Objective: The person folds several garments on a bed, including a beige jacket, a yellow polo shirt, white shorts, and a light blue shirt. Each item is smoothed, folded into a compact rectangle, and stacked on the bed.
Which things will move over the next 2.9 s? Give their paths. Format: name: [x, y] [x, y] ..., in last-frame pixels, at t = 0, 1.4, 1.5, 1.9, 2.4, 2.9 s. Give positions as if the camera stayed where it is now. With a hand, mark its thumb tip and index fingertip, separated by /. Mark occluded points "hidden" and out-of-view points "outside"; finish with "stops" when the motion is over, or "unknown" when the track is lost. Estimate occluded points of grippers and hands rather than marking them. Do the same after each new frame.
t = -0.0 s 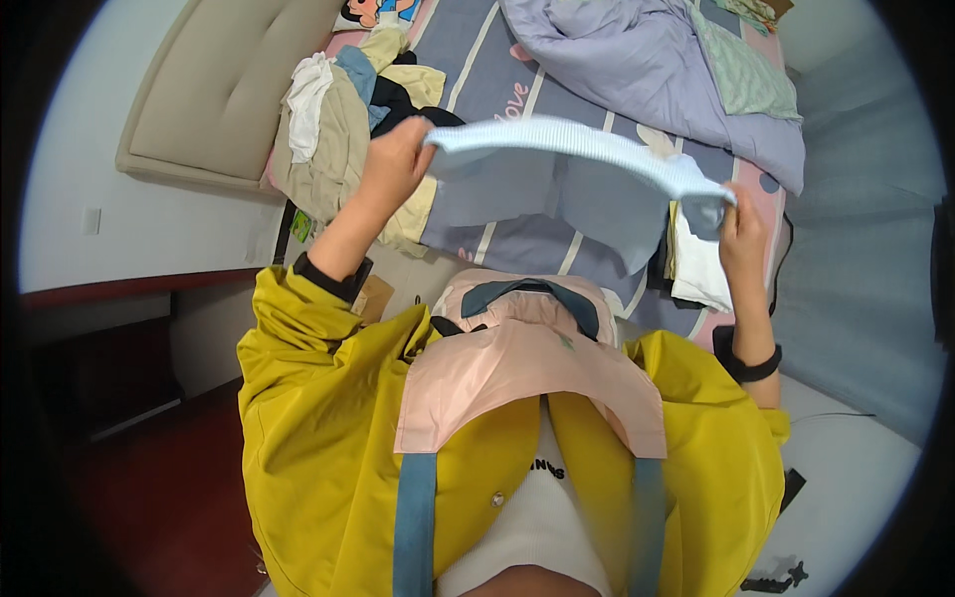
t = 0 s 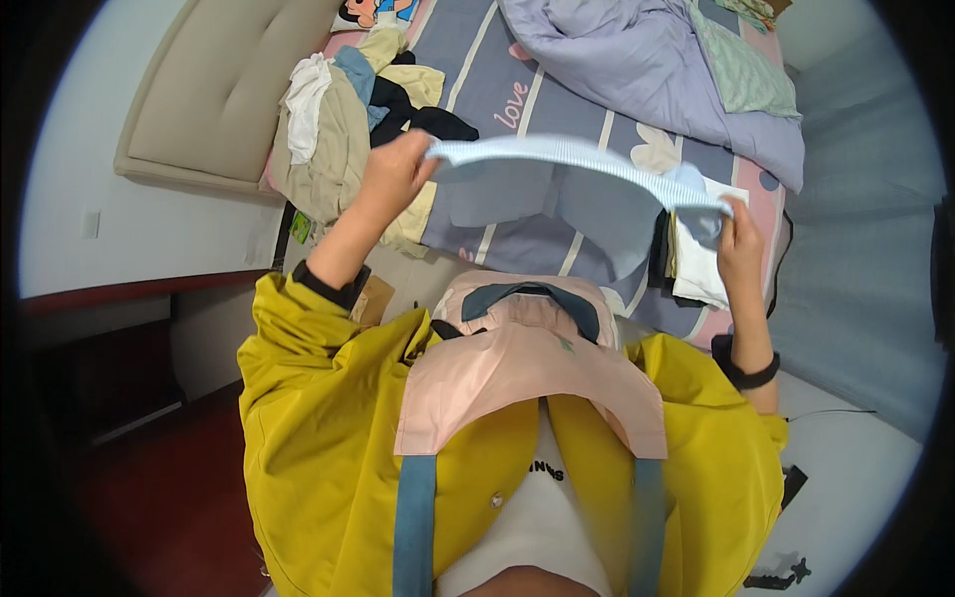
light blue shirt: [564, 179] [555, 197] [555, 197] [550, 193] [547, 189] [546, 184]
left hand: [436, 156]/[428, 146] [505, 123]/[499, 115] [509, 124]/[502, 115] [465, 147]/[463, 151] [490, 162]/[494, 172] [494, 163]/[499, 168]
right hand: [730, 213]/[725, 198] [645, 151]/[648, 150] [641, 149]/[644, 150] [577, 158]/[580, 148] [530, 177]/[529, 171] [504, 165]/[503, 158]

